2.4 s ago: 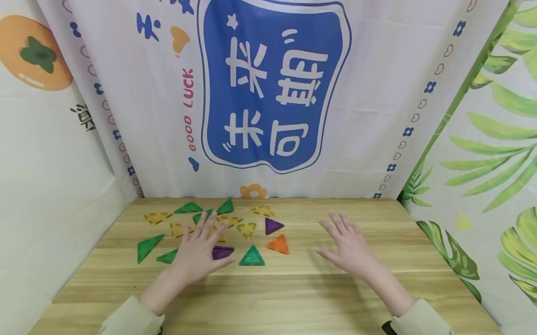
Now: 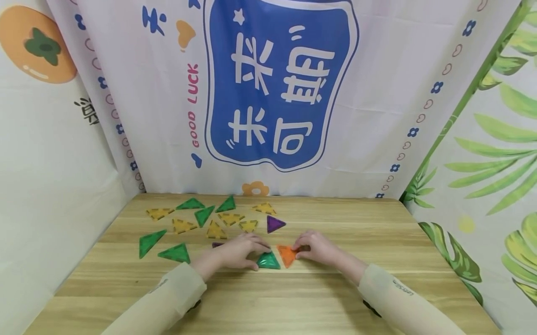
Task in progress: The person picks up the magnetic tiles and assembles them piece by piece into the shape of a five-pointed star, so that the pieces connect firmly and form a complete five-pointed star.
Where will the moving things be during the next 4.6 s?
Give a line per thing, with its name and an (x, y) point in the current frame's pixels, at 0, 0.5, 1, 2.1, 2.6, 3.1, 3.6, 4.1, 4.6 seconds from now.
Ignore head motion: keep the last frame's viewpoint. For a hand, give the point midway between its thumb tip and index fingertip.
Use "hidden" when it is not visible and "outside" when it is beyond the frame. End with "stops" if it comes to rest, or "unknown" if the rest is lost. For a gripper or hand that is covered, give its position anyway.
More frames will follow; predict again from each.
purple triangle tile: (217, 245) (217, 245) hidden (225, 252) (239, 254) (252, 255) (261, 257) stops
left hand: (259, 259) (266, 260) (252, 252) (220, 252) (234, 255) (248, 256) (257, 259) stops
right hand: (286, 253) (287, 254) (282, 253) (278, 260) (278, 260) (278, 260) (278, 260) (277, 256) (275, 228)

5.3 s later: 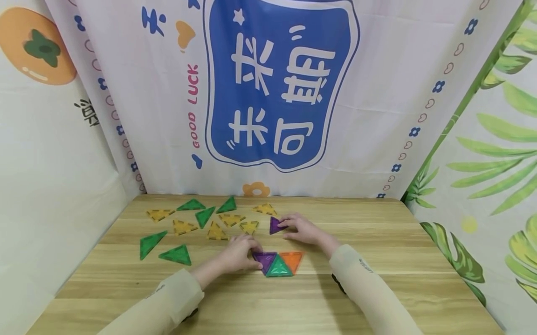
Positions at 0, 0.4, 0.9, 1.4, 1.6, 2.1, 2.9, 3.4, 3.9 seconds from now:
purple triangle tile: (276, 225) (283, 230) (290, 236) (289, 237) (290, 239) (289, 246) (292, 247) stops
left hand: (256, 260) (256, 259) (256, 259) (256, 259) (256, 259) (257, 259) (249, 235) (244, 227) (246, 229)
right hand: (273, 231) (281, 235) (288, 238) (284, 234) (285, 237) (285, 243) (286, 253) stops

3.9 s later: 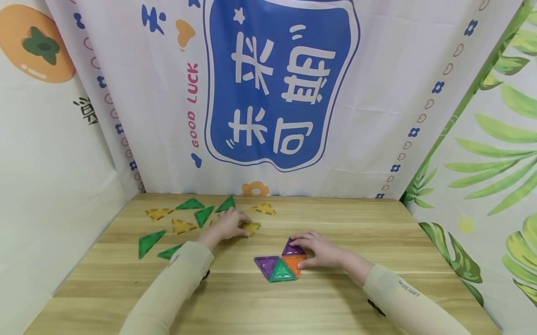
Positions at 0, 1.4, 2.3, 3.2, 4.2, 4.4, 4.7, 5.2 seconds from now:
teal-green equilateral triangle tile: (283, 273) (283, 273) (283, 273) (310, 278) (319, 275) stops
orange triangle tile: (294, 263) (294, 263) (294, 263) (320, 269) (329, 266) stops
purple triangle tile: (267, 265) (267, 265) (267, 265) (294, 271) (303, 268) stops
purple triangle tile: (293, 249) (293, 249) (293, 249) (318, 254) (325, 251) stops
yellow equilateral triangle tile: (251, 228) (264, 242) (268, 251) (293, 255) (301, 253) stops
yellow right triangle tile: (229, 218) (229, 218) (229, 218) (233, 219) (246, 231) stops
left hand: (245, 229) (255, 237) (245, 234) (224, 227) (236, 240) stops
right hand: (286, 255) (286, 254) (288, 255) (312, 259) (318, 252) (310, 242) (293, 229) (270, 221)

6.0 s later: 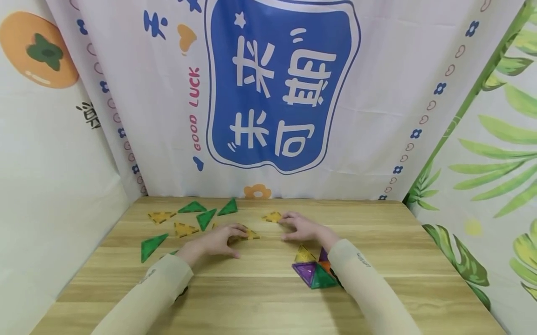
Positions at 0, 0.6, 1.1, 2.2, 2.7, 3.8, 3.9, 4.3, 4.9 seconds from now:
yellow right triangle tile: (249, 234) (249, 234) (249, 235) (260, 236) (269, 236) (276, 235) stops
yellow right triangle tile: (274, 218) (275, 225) (277, 226) (283, 229) stops
yellow right triangle tile: (214, 226) (214, 226) (214, 226) (214, 226) (214, 226) (214, 226) (214, 226) (221, 238) (232, 244)
left hand: (237, 245) (238, 245) (238, 245) (251, 235) (261, 234) (224, 230) (219, 231) (211, 236) (225, 243)

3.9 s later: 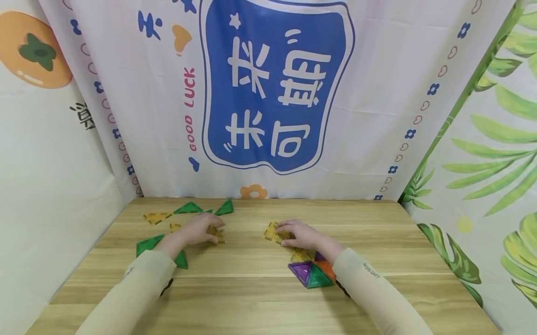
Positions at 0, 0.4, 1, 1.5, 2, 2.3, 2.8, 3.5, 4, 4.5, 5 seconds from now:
yellow right triangle tile: (216, 235) (215, 238) (228, 245) (241, 248) (253, 256) (251, 256) (251, 256) (251, 260) (252, 263) stops
green right triangle tile: (225, 208) (225, 208) (225, 208) (225, 208) (225, 208) (225, 208) (226, 208) (228, 211) (229, 215) (230, 217) (235, 222)
left hand: (215, 232) (208, 237) (221, 244) (234, 248) (246, 255) (234, 234) (217, 220) (219, 225) (223, 231) (222, 228) (228, 232)
right hand: (271, 238) (271, 237) (271, 236) (270, 231) (270, 229) (267, 233) (256, 254) (255, 268) (260, 270) (253, 272) (257, 274)

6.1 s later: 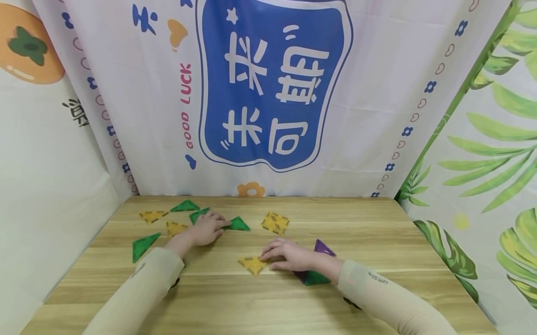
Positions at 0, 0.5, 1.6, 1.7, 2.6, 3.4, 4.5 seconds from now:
yellow right triangle tile: (253, 265) (254, 264) (254, 264) (254, 265) (254, 265) hidden (261, 254)
green right triangle tile: (238, 225) (244, 231) (251, 244) (252, 246) (248, 252) hidden (257, 241)
green right triangle tile: (173, 259) (173, 259) (173, 259) (173, 259) (173, 259) (173, 259) (203, 258)
left hand: (221, 226) (227, 233) (239, 241) (240, 242) (217, 240) (174, 242) (200, 248)

